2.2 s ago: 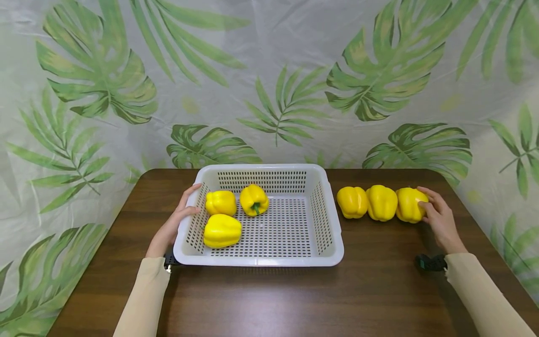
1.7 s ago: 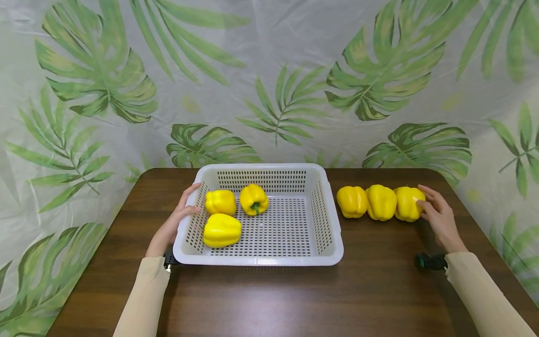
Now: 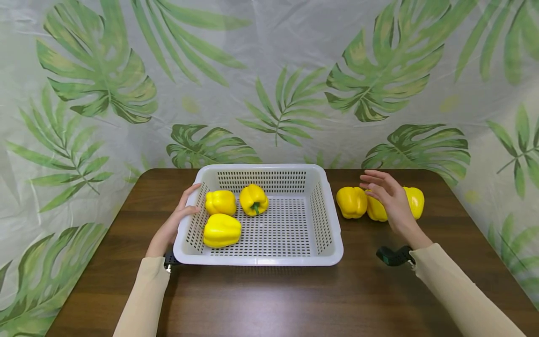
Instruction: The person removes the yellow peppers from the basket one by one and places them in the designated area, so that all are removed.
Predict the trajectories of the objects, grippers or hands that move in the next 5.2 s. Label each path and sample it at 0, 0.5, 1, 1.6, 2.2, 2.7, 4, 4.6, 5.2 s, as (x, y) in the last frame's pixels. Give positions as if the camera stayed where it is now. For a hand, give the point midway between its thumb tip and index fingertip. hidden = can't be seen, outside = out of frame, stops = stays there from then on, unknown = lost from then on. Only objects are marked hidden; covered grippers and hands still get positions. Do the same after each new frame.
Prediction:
right hand: (369, 178) (338, 174) (315, 172) (286, 178) (260, 192) (240, 206) (226, 226) stops

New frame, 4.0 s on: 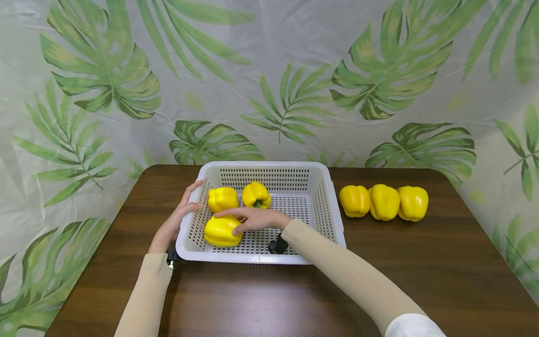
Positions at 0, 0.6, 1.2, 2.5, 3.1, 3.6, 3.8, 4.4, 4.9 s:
large yellow bell pepper: (223, 231) (222, 237) (224, 234) (248, 211) (270, 201) (284, 198) (289, 196) (306, 191) (323, 192)
right hand: (228, 223) (227, 228) (228, 225) (255, 200) (277, 189) (291, 186) (296, 185) (315, 181) (333, 182)

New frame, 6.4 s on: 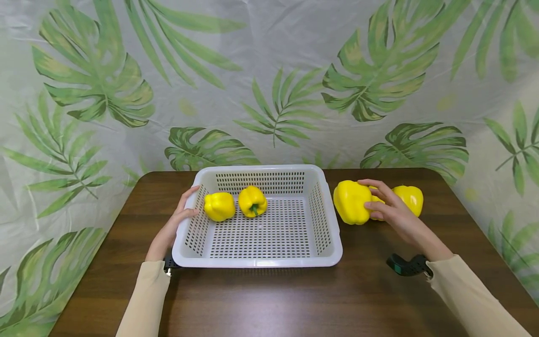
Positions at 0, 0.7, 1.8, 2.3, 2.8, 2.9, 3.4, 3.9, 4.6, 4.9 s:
large yellow bell pepper: (353, 202) (355, 221) (359, 237) stops
right hand: (363, 191) (366, 209) (369, 225) (371, 225) (370, 222) (370, 221) (367, 209) (352, 197) (322, 189) (307, 186)

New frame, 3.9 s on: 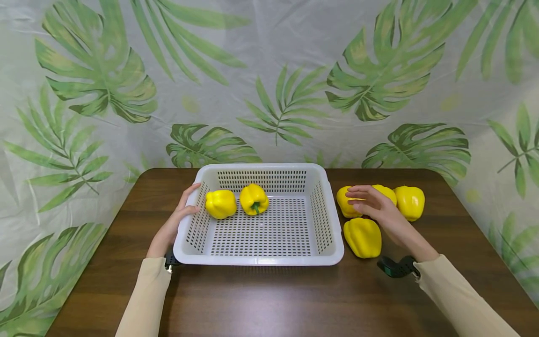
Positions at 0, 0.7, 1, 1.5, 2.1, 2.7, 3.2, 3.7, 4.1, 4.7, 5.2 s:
right hand: (354, 196) (324, 188) (309, 185) (289, 183) (269, 190) (260, 199) (257, 203) (260, 200) (264, 196) stops

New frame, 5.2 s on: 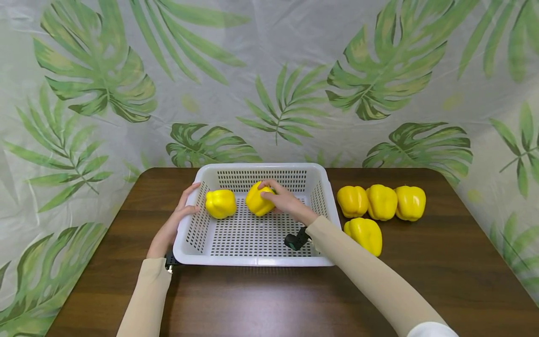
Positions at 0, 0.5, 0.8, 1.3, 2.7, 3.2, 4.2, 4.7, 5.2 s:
yellow bell pepper with green stem: (260, 198) (260, 193) (264, 189) (271, 190) (306, 190) (319, 192) (351, 198) (365, 203) (378, 211)
right hand: (264, 191) (264, 187) (268, 180) (273, 181) (311, 179) (325, 181) (358, 184) (371, 189) (383, 197)

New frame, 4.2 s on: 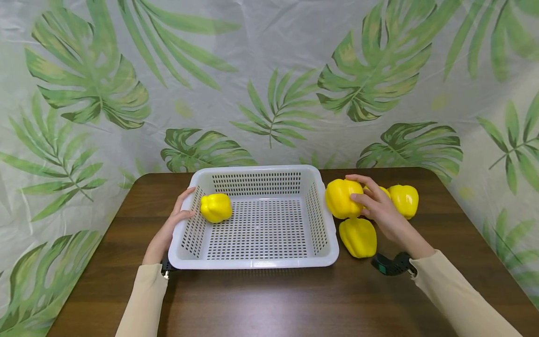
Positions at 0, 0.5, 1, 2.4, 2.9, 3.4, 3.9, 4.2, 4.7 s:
yellow bell pepper with green stem: (344, 198) (357, 203) (370, 210) (394, 223) (394, 230) (390, 233) (390, 233) stops
right hand: (350, 184) (363, 189) (375, 196) (400, 210) (400, 218) (395, 220) (395, 219) (395, 219) (397, 207)

